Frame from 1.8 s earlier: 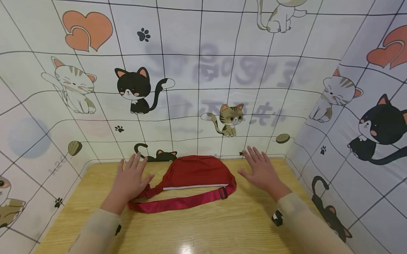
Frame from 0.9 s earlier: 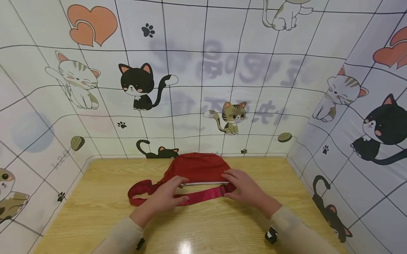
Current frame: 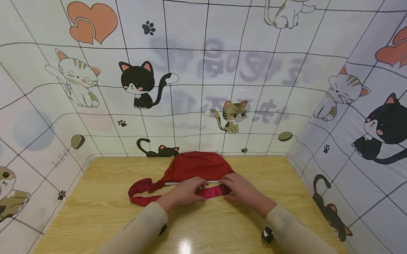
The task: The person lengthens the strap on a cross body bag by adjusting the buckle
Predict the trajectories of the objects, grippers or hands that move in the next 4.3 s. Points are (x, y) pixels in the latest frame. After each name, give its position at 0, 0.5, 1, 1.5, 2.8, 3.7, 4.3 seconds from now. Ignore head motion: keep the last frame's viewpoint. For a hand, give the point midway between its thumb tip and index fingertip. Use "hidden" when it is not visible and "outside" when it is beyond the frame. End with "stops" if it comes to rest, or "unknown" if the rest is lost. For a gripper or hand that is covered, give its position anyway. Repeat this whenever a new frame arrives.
left hand: (210, 194) (211, 195) (211, 196) (212, 192) (212, 187) stops

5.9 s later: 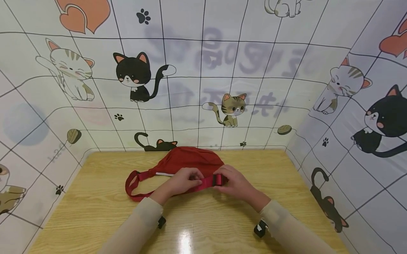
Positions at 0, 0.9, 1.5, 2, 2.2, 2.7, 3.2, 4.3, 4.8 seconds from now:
left hand: (205, 182) (211, 181) (206, 183) (213, 182) stops

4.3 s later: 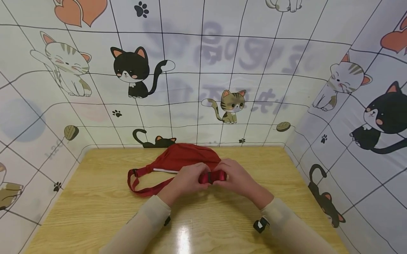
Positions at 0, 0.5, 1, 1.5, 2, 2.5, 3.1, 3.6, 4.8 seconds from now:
right hand: (216, 179) (218, 177) (215, 179) (222, 176) (215, 177) (217, 178) (224, 174) (225, 171) (222, 178)

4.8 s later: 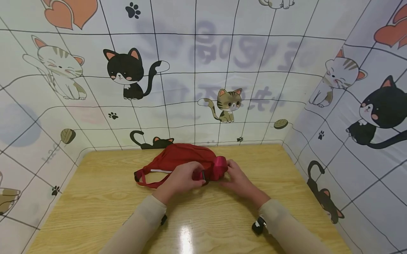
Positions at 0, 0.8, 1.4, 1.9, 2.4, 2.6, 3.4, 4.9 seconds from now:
right hand: (220, 177) (217, 178) (223, 175) (211, 177) (210, 178) (209, 179) (218, 179) (219, 176)

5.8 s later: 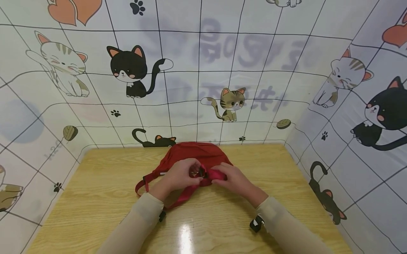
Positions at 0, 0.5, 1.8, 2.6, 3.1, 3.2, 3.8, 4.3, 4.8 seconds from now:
left hand: (204, 175) (201, 174) (204, 175) (198, 178) (200, 177) (201, 177) (198, 180) (197, 177) (200, 176)
right hand: (214, 176) (219, 176) (205, 176) stops

